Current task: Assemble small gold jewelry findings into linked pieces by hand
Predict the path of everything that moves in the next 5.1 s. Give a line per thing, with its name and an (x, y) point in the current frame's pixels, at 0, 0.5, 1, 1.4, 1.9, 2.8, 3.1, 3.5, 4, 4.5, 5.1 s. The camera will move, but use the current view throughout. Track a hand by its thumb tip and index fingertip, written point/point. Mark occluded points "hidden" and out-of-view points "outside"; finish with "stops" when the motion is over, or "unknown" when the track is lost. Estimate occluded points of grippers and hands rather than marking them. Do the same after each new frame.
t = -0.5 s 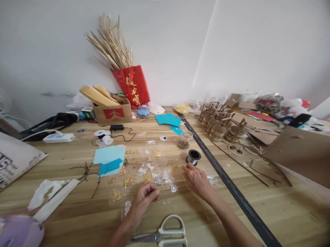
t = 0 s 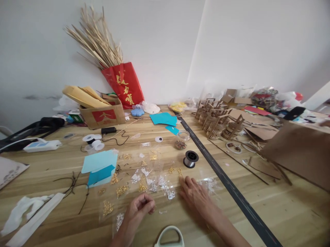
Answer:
right hand: (184, 192)/(179, 179) (180, 188)/(177, 176) (179, 190)/(177, 176) (181, 185)/(178, 173) (181, 183)/(178, 170) (179, 188)/(177, 174) stops

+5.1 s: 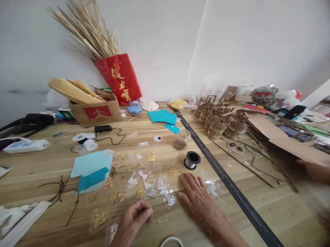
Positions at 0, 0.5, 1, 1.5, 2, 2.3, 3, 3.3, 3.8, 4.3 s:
right hand: (181, 192)/(179, 179) (181, 193)/(179, 179) (181, 191)/(179, 179) (181, 192)/(178, 180) (181, 197)/(177, 188) (178, 200)/(172, 194) (147, 218)/(150, 210) (147, 216)/(151, 213) (151, 215)/(154, 215) (154, 214)/(156, 219)

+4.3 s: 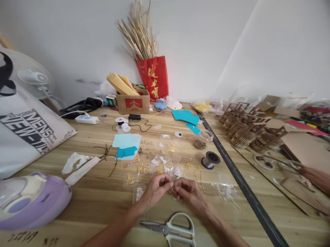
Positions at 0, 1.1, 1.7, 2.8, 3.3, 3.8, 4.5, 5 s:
tiny metal jump ring: (173, 183) (174, 187) (176, 189) (177, 189) (180, 187) (185, 186) stops
left hand: (176, 184)/(173, 189) (173, 189)/(173, 193) (179, 194)/(175, 191) (181, 197)/(177, 195) (179, 190)/(180, 194) unknown
right hand: (174, 187)/(174, 192) (175, 189)/(177, 195) (177, 187)/(178, 193) (178, 187)/(180, 193) (182, 186)/(183, 190) (186, 187)/(186, 192) (187, 184)/(188, 189) (186, 185)/(187, 190)

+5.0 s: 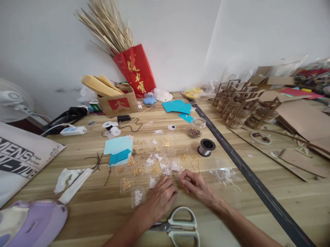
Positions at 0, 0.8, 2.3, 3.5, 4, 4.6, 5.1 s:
tiny metal jump ring: (181, 179) (178, 183) stops
left hand: (177, 193)/(177, 197) (179, 188)/(176, 185) (178, 187)/(175, 183) (177, 187)/(176, 184) (175, 189)/(179, 187) (176, 189)/(178, 186) (173, 185)/(177, 189)
right hand: (181, 180)/(183, 184) (179, 185)/(181, 189) (179, 186)/(180, 189) (179, 187)/(180, 190) (179, 187)/(179, 189) (180, 187)/(180, 189) (180, 184)/(180, 189)

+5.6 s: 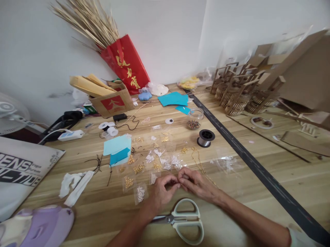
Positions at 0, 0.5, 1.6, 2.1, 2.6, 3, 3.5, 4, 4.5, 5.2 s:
small silver linked finding: (179, 183) (179, 182) (178, 181) (178, 180) hidden hidden hidden hidden (172, 189) (172, 189)
left hand: (179, 185)/(180, 186) (177, 184)/(178, 187) (176, 182)/(176, 185) (176, 181)/(177, 184) (172, 177)/(176, 177) (174, 176)/(171, 169) (176, 181)/(175, 172) (171, 183)/(174, 186) (160, 186)/(163, 189) (165, 180)/(166, 184)
right hand: (180, 180)/(182, 185) (180, 180)/(181, 184) (180, 182)/(181, 181) (182, 180)/(182, 183) (187, 158)/(185, 158) (179, 171)/(177, 170) (177, 180)/(173, 180) (178, 184)/(178, 188) (179, 187)/(181, 190) (182, 168)/(184, 170)

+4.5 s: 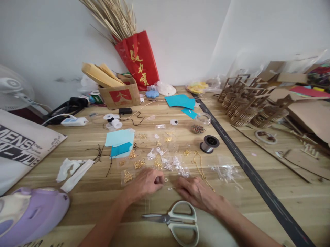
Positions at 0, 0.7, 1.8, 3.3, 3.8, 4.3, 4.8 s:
silver ring clasp: (166, 180) hidden (173, 178) (166, 172) (169, 174) (170, 174) (172, 176)
left hand: (159, 185)/(162, 188) (165, 179)/(166, 183) (176, 180)/(172, 180) (169, 173)/(166, 174) (171, 177)/(170, 175) (172, 178)/(171, 174) (173, 178)/(173, 176)
right hand: (179, 188)/(180, 191) (186, 170)/(186, 172) (177, 173)/(178, 175) (173, 171)/(176, 175) (169, 175)/(171, 179) (171, 174)/(172, 179) (172, 176)/(171, 178)

